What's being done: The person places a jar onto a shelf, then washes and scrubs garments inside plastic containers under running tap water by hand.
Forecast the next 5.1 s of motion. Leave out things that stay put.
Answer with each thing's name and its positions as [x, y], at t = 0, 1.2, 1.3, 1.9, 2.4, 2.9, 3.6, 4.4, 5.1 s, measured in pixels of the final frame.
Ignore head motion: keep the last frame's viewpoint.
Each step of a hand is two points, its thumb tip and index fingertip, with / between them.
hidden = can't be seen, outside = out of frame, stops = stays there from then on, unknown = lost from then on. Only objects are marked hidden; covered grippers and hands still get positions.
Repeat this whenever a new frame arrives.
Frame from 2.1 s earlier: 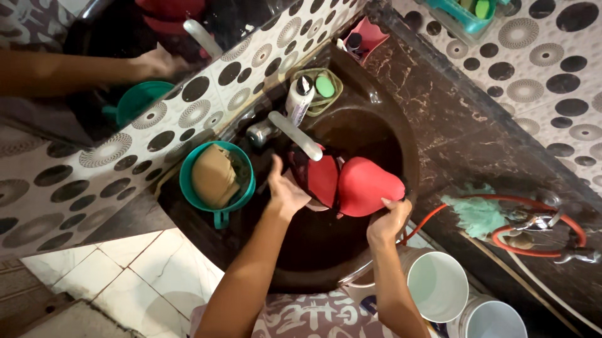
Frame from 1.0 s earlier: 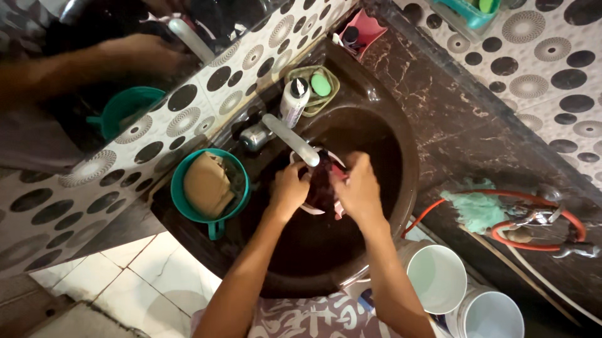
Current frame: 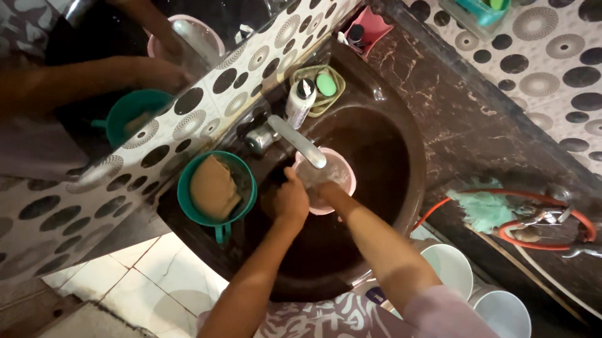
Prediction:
red and black garment: [317, 192] hidden hidden hidden hidden [309, 187] [311, 189] [330, 189] [330, 189]
pink plastic mug: [323, 180] [290, 230] [289, 228] [293, 215] [311, 207] [314, 186] [331, 183] stops
left hand: [296, 182]/[289, 175] [324, 211]/[307, 186] [333, 218]/[312, 199] [347, 210]/[349, 212] [336, 210]/[325, 209] [298, 200]/[301, 199] [290, 213]/[287, 215] [289, 237]/[287, 236] [292, 242]/[286, 243]
right hand: [306, 201]/[310, 191] [297, 195]/[291, 194] [296, 195]/[292, 191] [308, 226]/[304, 215] [314, 207]/[311, 188] [320, 179]/[315, 161] [311, 187]/[306, 179] [364, 227]/[368, 220] [354, 237]/[361, 233]

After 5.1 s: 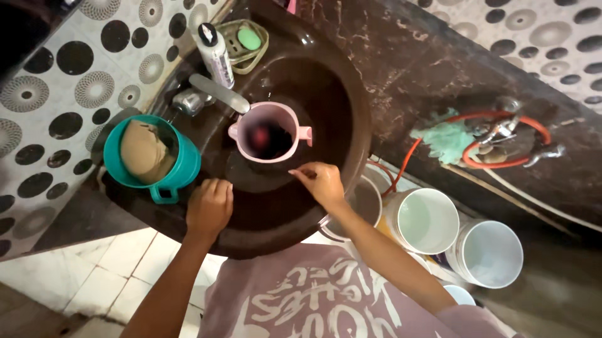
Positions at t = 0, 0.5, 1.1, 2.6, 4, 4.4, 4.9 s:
left hand: [231, 188]/[227, 192] [226, 184]/[222, 187] [226, 185]/[222, 188] [271, 150]/[261, 141] [243, 128]/[230, 115] [219, 121]/[195, 97] [194, 108]/[176, 79]
right hand: [293, 171]/[300, 167] [290, 166]/[300, 165] [293, 165]/[300, 163] [315, 158]/[311, 145] [302, 165]/[302, 158] [302, 164]/[302, 157] [302, 162]/[305, 148]

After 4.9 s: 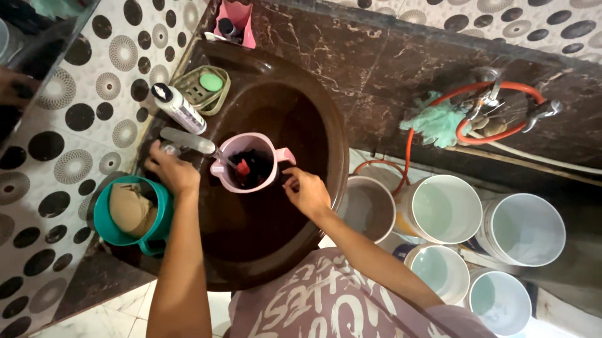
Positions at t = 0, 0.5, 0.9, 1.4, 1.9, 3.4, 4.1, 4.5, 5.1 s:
red and black garment: [249, 168] [249, 168] [249, 168] [249, 168] [249, 168] [249, 168] [249, 168] [236, 165] [259, 179]
left hand: [179, 160]/[156, 140] [167, 146]/[152, 144] [217, 145]/[226, 146] [234, 126]/[231, 139] [218, 132]/[221, 147] [197, 138]/[218, 159] [211, 167]/[218, 159] [215, 173]/[209, 174] [230, 181]/[221, 187]
right hand: [285, 186]/[285, 173] [285, 185]/[285, 174] [283, 187]/[287, 160] [282, 188]/[287, 162] [281, 188]/[283, 164] [278, 191]/[281, 168] [281, 187]/[283, 177] [232, 164]/[238, 149] [240, 183]/[246, 165]

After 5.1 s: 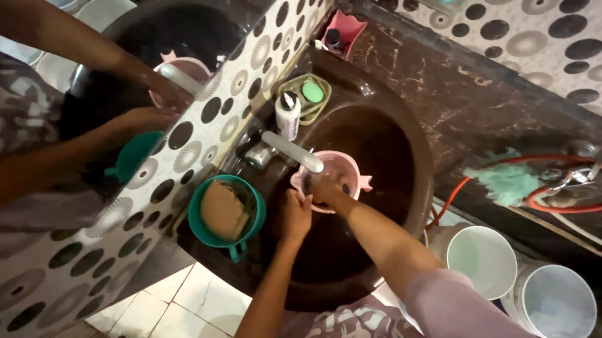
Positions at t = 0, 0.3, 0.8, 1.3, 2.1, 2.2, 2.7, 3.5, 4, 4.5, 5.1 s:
red and black garment: [320, 191] [322, 192] [330, 186] [324, 188] [323, 196] [324, 197] [320, 186] hidden hidden hidden [324, 204]
pink plastic mug: [329, 180] [329, 181] [330, 188] [331, 185] [332, 184] [332, 185] [328, 182] [311, 217] [310, 230] [311, 232] [337, 202]
left hand: [311, 196]/[300, 199] [311, 197]/[300, 200] [309, 190]/[306, 194] [305, 191]/[303, 194] [307, 197]/[303, 201] [308, 197]/[303, 199] [308, 199]/[302, 206] [345, 206]/[340, 207] [358, 213]/[349, 216] [371, 220]/[358, 221] [311, 207]/[309, 210]
right hand: [308, 194]/[316, 177] [312, 188]/[317, 181] [338, 177]/[344, 182] [328, 191]/[332, 177] [324, 212]/[318, 194] [323, 214]/[317, 196] [329, 198]/[324, 168] [331, 225]/[323, 205] [324, 230]/[321, 211] [334, 242]/[331, 222] [317, 213]/[319, 187]

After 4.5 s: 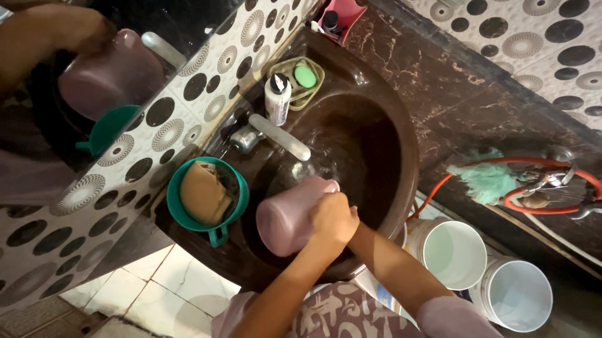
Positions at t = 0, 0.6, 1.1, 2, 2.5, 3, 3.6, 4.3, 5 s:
red and black garment: hidden [309, 188] [300, 186] [295, 197] [290, 203] [290, 203] hidden hidden hidden
pink plastic mug: [293, 215] [320, 188] [310, 174] [290, 156] stops
beige padded bra: [205, 193] [205, 193] [205, 193] [205, 193] [202, 192] [211, 193] [240, 155] [346, 161] [320, 161]
left hand: [354, 207]/[342, 207] [296, 191]/[293, 194] [293, 188]/[292, 182] [240, 199]/[235, 198] [181, 221]/[175, 207] [149, 216]/[152, 216] [159, 209]/[189, 179] [318, 183]/[319, 156] [288, 175]/[286, 166]
right hand: [316, 227]/[315, 208] [301, 197]/[305, 171] [293, 168]/[291, 163] [281, 189]/[283, 183] [185, 217]/[203, 185] [204, 193]/[197, 187] [272, 157]/[229, 143] [386, 152]/[340, 145] [346, 143]/[321, 142]

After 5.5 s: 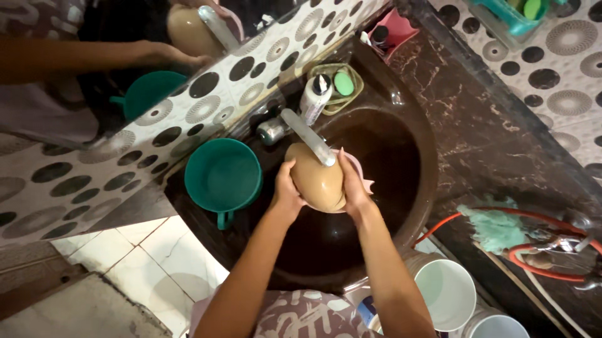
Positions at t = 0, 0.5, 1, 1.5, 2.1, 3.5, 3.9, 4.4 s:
beige padded bra: [316, 177] [309, 180] [332, 185] [330, 182] [331, 191] [334, 184] [328, 180] [334, 181]
left hand: [292, 160]/[308, 160] [278, 160]/[297, 152] [317, 150]/[340, 156] [300, 157]/[327, 156] [313, 172]/[331, 157] [295, 162]/[325, 154] [289, 160]/[319, 148] [313, 151]/[331, 146]
right hand: [343, 153]/[321, 157] [319, 153]/[313, 158] [342, 175]/[334, 168] [323, 191]/[320, 190] [325, 202]/[325, 192] [389, 174]/[379, 170] [362, 170]/[354, 157] [369, 162]/[358, 154]

